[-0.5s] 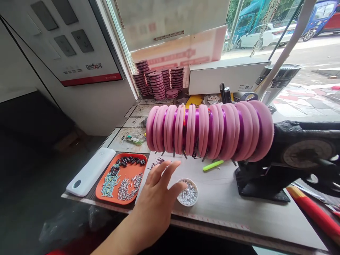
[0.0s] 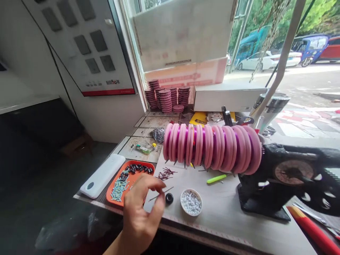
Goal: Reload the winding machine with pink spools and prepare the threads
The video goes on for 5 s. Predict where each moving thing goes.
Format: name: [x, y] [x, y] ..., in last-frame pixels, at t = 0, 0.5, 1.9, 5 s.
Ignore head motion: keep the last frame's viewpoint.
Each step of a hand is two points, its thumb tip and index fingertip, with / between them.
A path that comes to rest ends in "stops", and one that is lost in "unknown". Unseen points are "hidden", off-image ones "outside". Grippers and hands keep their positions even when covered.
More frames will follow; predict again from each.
long stack of pink spools: [211, 147] [211, 147] [204, 153] [150, 108]
left hand: [159, 190]/[165, 187] [157, 164]/[156, 142] [201, 175]/[193, 159] [143, 111]/[148, 99]

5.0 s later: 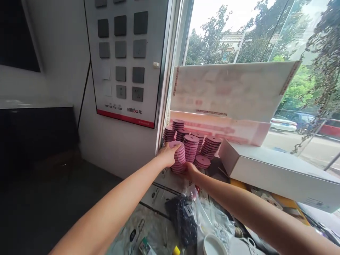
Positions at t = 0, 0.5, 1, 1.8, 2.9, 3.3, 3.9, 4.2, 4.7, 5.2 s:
long stack of pink spools: [178, 157] [180, 159] [180, 164] [179, 163] [179, 163] [180, 162] [180, 159] [181, 161] stops
single pink spool: hidden hidden hidden [167, 161] [167, 185] stops
left hand: [170, 161]/[179, 145] [175, 151]/[173, 145] [186, 166]/[173, 144] [170, 173]/[162, 147] [174, 165]/[172, 162] [174, 165]/[172, 163] [173, 166]/[171, 163] [171, 166]/[170, 163] [169, 166]/[168, 166] [171, 165]/[173, 160]

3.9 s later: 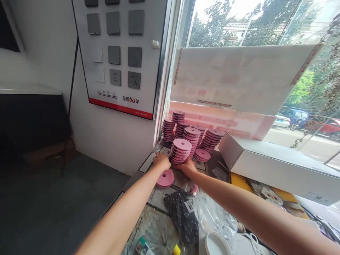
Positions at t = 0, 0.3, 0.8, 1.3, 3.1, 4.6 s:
short stack of pink spools: [202, 155] [202, 155] [202, 155] hidden [188, 138] [184, 137]
left hand: [172, 159]/[170, 155] [170, 159]/[168, 156] [168, 159]/[166, 158] [170, 157]/[172, 152] [178, 149]/[178, 141] [174, 144]/[174, 137]
right hand: [179, 163]/[181, 159] [185, 161]/[187, 159] [199, 157]/[200, 154] unknown

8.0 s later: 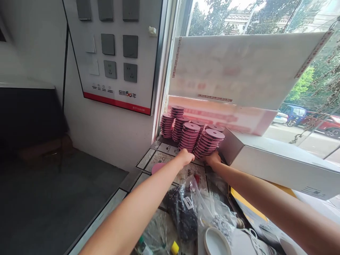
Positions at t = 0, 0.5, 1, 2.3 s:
single pink spool: [158, 169] [158, 169] [162, 178] hidden
left hand: [196, 153]/[194, 153] [158, 162]/[160, 157] [163, 192]/[164, 161] unknown

